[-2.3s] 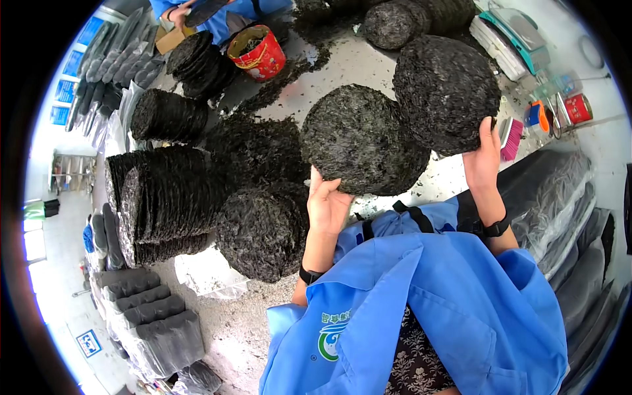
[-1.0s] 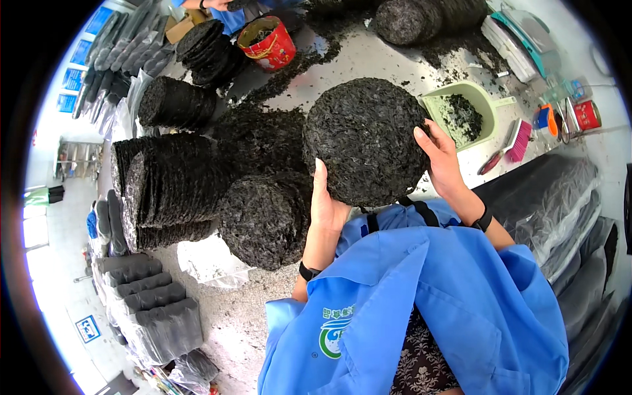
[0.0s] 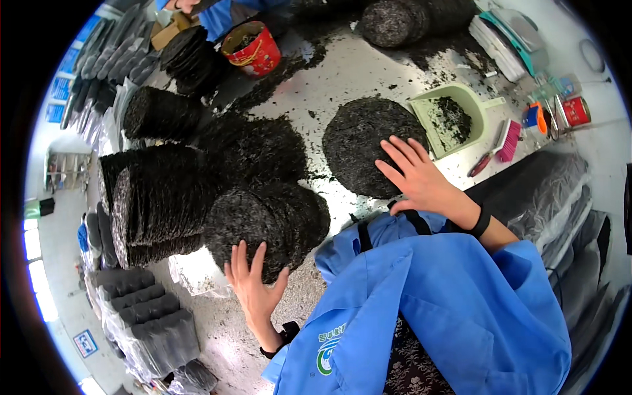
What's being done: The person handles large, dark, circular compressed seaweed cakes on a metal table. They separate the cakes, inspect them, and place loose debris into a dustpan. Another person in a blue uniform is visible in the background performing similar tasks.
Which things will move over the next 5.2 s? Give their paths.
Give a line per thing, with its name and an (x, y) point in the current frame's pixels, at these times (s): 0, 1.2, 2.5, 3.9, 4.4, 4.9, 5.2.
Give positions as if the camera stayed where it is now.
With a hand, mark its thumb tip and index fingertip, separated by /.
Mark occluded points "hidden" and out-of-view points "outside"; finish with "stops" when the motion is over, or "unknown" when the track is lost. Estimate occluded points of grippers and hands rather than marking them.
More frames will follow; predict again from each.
round dark seaweed cake: (373, 147) (278, 143) (368, 122) (234, 237) stops
left hand: (274, 268)/(257, 244) (267, 203)/(261, 191) (302, 162)/(332, 144) (279, 253)/(255, 242) (349, 169)/(319, 165) (344, 164)/(319, 166) (324, 152)/(343, 144)
right hand: (398, 211)/(382, 163) (410, 144)/(403, 126) (425, 127)/(413, 115) (397, 145)/(398, 127) (392, 132)/(397, 129) (434, 138)/(430, 119) (401, 194)/(386, 135)

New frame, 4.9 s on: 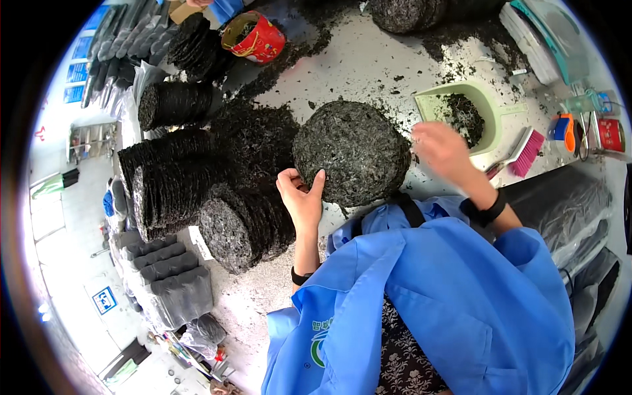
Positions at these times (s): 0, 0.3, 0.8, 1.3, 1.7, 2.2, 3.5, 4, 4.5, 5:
round dark seaweed cake: (350, 152) (349, 149) (429, 81) (439, 85) (425, 92) (366, 133) (390, 77) (404, 97) (408, 99) (421, 99)
round dark seaweed cake: hidden hidden (340, 159) (338, 163) (307, 158) (224, 233) stops
round greenish-black seaweed cake: hidden hidden hidden hidden hidden hidden (354, 156) (352, 156) (314, 164) (315, 167)
left hand: (321, 172)/(298, 172) (292, 170)/(317, 156) (306, 188)/(289, 167) (296, 198)/(292, 174) (280, 205)/(268, 185) (331, 197)/(322, 171) (324, 174)/(294, 170) (330, 175)/(303, 162) (286, 190)/(294, 175) (288, 205)/(288, 179)
right hand: (419, 153)/(416, 132) (370, 210)/(358, 151) (471, 98)/(464, 88) (497, 103)/(477, 91) (486, 107)/(465, 95) (431, 124)/(409, 122) (417, 117)/(414, 104) (458, 114)/(439, 107) (465, 112)/(447, 106) (457, 108)/(468, 84)

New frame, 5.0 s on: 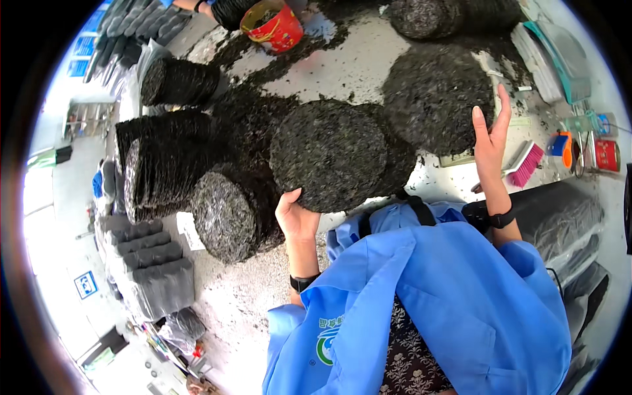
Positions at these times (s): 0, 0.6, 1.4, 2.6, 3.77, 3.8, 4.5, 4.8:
round dark seaweed cake: (438, 99) (355, 125) (435, 97) hidden hidden hidden hidden hidden
bunch of stacked seaweed cakes: hidden hidden hidden (202, 219) (198, 251) (199, 250) (212, 222) (219, 218)
left hand: (296, 192)/(297, 166) (340, 184)/(317, 147) (299, 189)/(296, 166) (191, 256)/(170, 249) (213, 260)/(219, 233) (214, 259)/(220, 232) (207, 262)/(197, 254) (208, 250)/(187, 248)
right hand: (476, 110)/(486, 89) (373, 189)/(366, 153) (480, 114)/(472, 112) (384, 173)/(372, 157) (263, 178)/(260, 177) (266, 176)/(262, 176) (383, 104)/(386, 106) (477, 128)/(479, 123)

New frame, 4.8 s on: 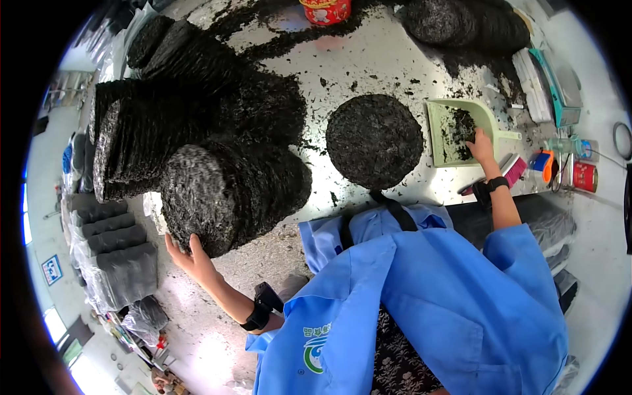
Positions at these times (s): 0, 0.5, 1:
left hand: (188, 237)/(163, 234) (194, 219)/(182, 211) (371, 148)/(361, 134)
right hand: (471, 135)/(474, 131) (390, 188)/(381, 152) (399, 181)/(396, 137)

